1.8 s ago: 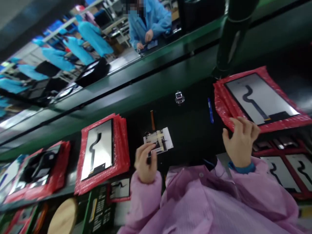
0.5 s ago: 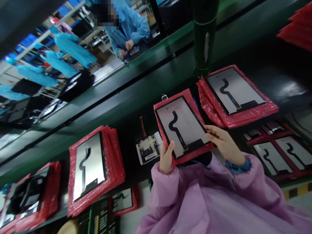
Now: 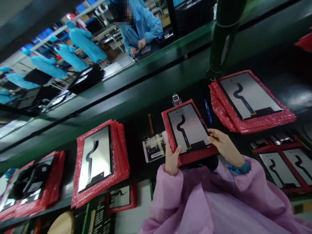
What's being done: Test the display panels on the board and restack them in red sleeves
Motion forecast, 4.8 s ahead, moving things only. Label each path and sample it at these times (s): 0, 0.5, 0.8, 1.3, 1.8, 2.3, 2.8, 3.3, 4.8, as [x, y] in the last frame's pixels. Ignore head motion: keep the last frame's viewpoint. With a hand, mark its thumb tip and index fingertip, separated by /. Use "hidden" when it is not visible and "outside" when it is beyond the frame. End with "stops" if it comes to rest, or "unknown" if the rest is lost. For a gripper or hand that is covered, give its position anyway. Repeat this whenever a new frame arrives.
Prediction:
orange ribbon cable: [151, 124] [151, 124] [151, 124] [147, 121] [149, 121] [158, 127] [164, 131] stops
left hand: [179, 142]/[171, 136] [156, 135]/[155, 132] [154, 125]/[148, 120] [147, 117]/[143, 115] [150, 118]/[151, 120] [161, 124]/[163, 128] [167, 130]/[168, 132] stops
right hand: [207, 136]/[206, 130] [198, 135]/[194, 129] [181, 115]/[177, 112] [180, 130]/[175, 115] [179, 129]/[172, 117] [168, 128]/[174, 134] [170, 131]/[173, 134] stops

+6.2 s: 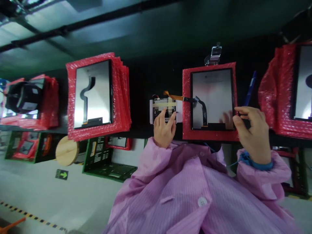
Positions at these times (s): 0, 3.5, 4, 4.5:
display panel with black flex cable: [213, 99] hidden hidden [194, 95]
clear protective film: hidden hidden [213, 106] [215, 86]
right hand: [235, 116]/[233, 111] [280, 49]/[271, 55] [239, 134]/[232, 141] [211, 35]/[216, 46]

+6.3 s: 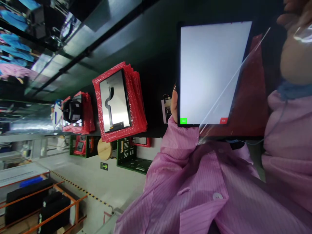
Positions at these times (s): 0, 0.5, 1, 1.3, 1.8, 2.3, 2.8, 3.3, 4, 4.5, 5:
display panel with black flex cable: [212, 73] [211, 88] [233, 83] [234, 82] [233, 82] [276, 94] [231, 89] [228, 91] stops
orange ribbon cable: [180, 84] [180, 84] [180, 84] [180, 84] [180, 84] [180, 84] [180, 84] [185, 97] [188, 97] [188, 94] [176, 81]
left hand: [183, 94]/[189, 83] [176, 93]/[202, 89] [211, 95]/[225, 79] [192, 122]/[184, 112] [196, 125]/[188, 111] [201, 134]/[204, 119] [198, 132]/[201, 118] [187, 83]/[190, 83] [190, 98]/[188, 104] [191, 95]/[189, 102] [180, 98]/[158, 88]

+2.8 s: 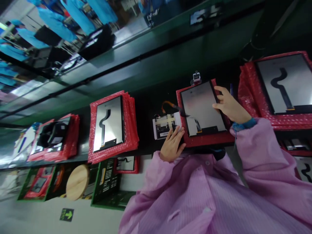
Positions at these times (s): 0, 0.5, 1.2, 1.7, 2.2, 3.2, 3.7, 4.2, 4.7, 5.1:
display panel with black flex cable: [203, 109] [200, 110] [200, 110] [200, 110] [200, 110] [187, 112] [105, 124] stops
red bubble-wrap sleeve: [204, 113] [204, 113] [204, 113] [204, 113] [204, 113] [186, 116] [107, 128] stops
display panel with black flex cable: [285, 83] [285, 83] [285, 83] [285, 83] [285, 83] [285, 83] [285, 83] [285, 83] [285, 83] [291, 88]
red bubble-wrap sleeve: [284, 88] [284, 88] [284, 88] [284, 88] [284, 88] [284, 88] [284, 88] [284, 88] [288, 95] [290, 94]
orange ribbon cable: [169, 104] [170, 114] [173, 115] [174, 113] [164, 103] stops
left hand: [184, 144]/[185, 131] [171, 105]/[174, 105] [175, 116]/[175, 120] [176, 113]/[175, 119] [167, 116]/[150, 108] [170, 127]/[167, 128] [92, 130]/[91, 140] unknown
right hand: [210, 104]/[212, 87] [176, 112]/[180, 115] [181, 116]/[180, 117] [179, 115]/[181, 116] [203, 82]/[199, 83] [214, 68]/[213, 73] [195, 92]/[195, 90] [210, 112]/[209, 104] [267, 121]/[265, 120] [277, 122]/[265, 120]

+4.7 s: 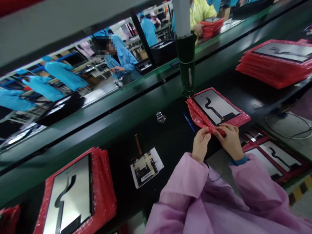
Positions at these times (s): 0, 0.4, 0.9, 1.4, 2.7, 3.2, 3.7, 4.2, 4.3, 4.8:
display panel with black flex cable: [216, 107] [216, 106] [217, 105] [204, 113] [179, 143] [179, 141] stops
red bubble-wrap sleeve: [217, 110] [217, 109] [218, 108] [206, 119] [181, 147] [180, 145] stops
blue marker pen: [189, 123] [189, 123] [189, 123] hidden hidden [186, 121] [204, 158] [212, 143] [199, 147] [193, 149]
blue pen cap: hidden hidden hidden hidden hidden hidden [194, 170] [173, 174] [176, 169] [179, 171]
right hand: [215, 130]/[214, 129] [219, 130]/[214, 130] [222, 124]/[218, 125] [235, 140]/[232, 130] [159, 115]/[159, 107] [192, 126]/[193, 123] [190, 166]/[195, 172] [197, 142]/[194, 144] [187, 145]/[189, 146] [181, 150]/[189, 155]

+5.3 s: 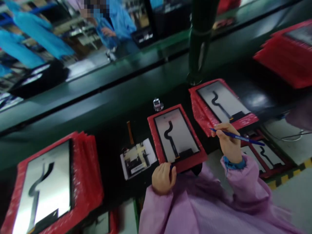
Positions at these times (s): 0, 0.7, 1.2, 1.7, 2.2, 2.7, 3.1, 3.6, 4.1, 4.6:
orange ribbon cable: [131, 133] [131, 133] [131, 133] [131, 133] [131, 133] [131, 133] [131, 133] [135, 130] [123, 127] [125, 130]
blue marker pen: [238, 137] [252, 112] [253, 110] [264, 136] [209, 166] [184, 143] [180, 102] [186, 105] stops
blue pen cap: [171, 169] [170, 168] [169, 168] [182, 176] [194, 179] hidden hidden hidden hidden hidden
left hand: [172, 165]/[172, 167] [171, 164]/[170, 166] [171, 165]/[171, 167] [182, 177]/[185, 172] [197, 187]/[198, 179] [171, 168]/[163, 148] [133, 133]/[127, 130] [133, 139]/[124, 128] [128, 128]/[128, 126] [124, 129]/[129, 130]
right hand: [217, 130]/[216, 130] [236, 109]/[242, 117] [236, 108]/[242, 115] [246, 131]/[242, 136] [195, 166]/[199, 176] [169, 149]/[169, 155] [178, 110]/[180, 102] [178, 144]/[180, 123] [162, 141]/[159, 121] [160, 139]/[155, 124]

